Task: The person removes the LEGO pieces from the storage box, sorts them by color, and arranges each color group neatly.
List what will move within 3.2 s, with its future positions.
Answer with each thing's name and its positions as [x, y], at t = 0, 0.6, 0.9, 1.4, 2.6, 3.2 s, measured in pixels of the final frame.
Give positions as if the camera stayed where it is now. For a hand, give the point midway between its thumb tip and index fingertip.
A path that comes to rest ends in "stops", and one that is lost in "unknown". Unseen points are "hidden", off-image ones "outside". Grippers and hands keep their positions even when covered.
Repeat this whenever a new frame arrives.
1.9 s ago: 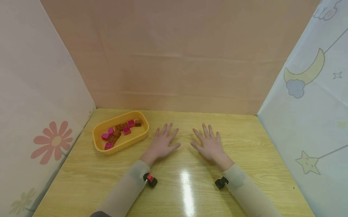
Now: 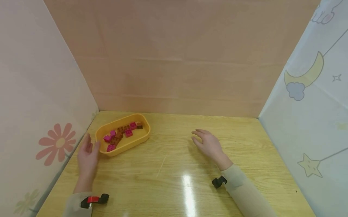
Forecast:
yellow plastic storage box: [123, 134] [123, 135] [123, 135] [140, 132] [158, 132] [158, 132]
brown square LEGO brick: [119, 136] [119, 136] [119, 136] [135, 132] [154, 131] [154, 132]
brown square LEGO brick: [115, 141] [115, 141] [115, 141] [131, 137] [149, 135] [149, 135]
brown square LEGO brick: [121, 130] [121, 130] [120, 130] [138, 127] [158, 127] [158, 127]
left hand: [92, 139] [99, 140] [100, 141] [118, 134] [139, 130] [140, 129]
right hand: [195, 137] [194, 137] [194, 137] [197, 134] [184, 131] [168, 130]

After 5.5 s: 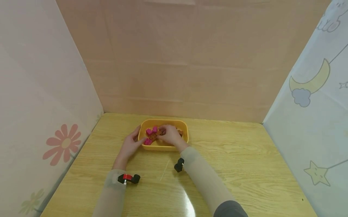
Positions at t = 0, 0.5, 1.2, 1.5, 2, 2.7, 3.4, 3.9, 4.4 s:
brown square LEGO brick: [159, 133] [160, 129] [186, 128] [198, 129] [198, 132] [195, 133] stops
right hand: [159, 134] [160, 131] [186, 129] [199, 130] [199, 133] stops

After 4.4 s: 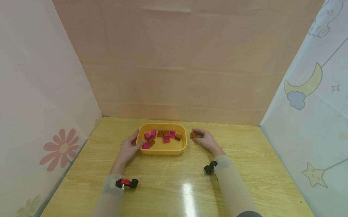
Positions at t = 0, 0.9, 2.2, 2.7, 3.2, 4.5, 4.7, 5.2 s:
right hand: [196, 135] [198, 131] [153, 141] [153, 144] [153, 145] [153, 144] [153, 142] [158, 139]

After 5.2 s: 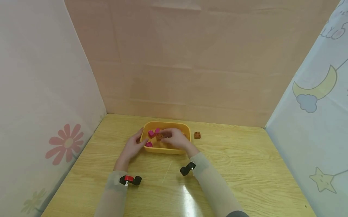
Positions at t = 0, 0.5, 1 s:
brown square LEGO brick: [159, 137] [171, 132] [194, 130]
right hand: [162, 138] [176, 133] [197, 130]

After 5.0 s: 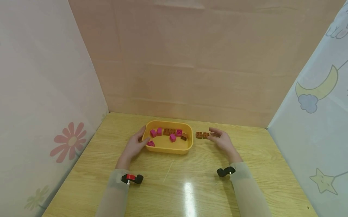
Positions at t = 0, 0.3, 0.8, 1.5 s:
right hand: [212, 133] [209, 131] [192, 128] [174, 131]

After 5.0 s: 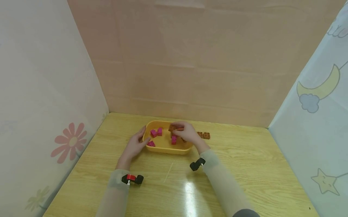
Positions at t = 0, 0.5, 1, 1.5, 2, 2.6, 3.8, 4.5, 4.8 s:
brown square LEGO brick: [172, 128] [188, 128] [205, 130] [212, 132] [214, 134] stops
right hand: [174, 129] [191, 129] [208, 130] [217, 133] [219, 135] [217, 135] [218, 135] [221, 135] [220, 134]

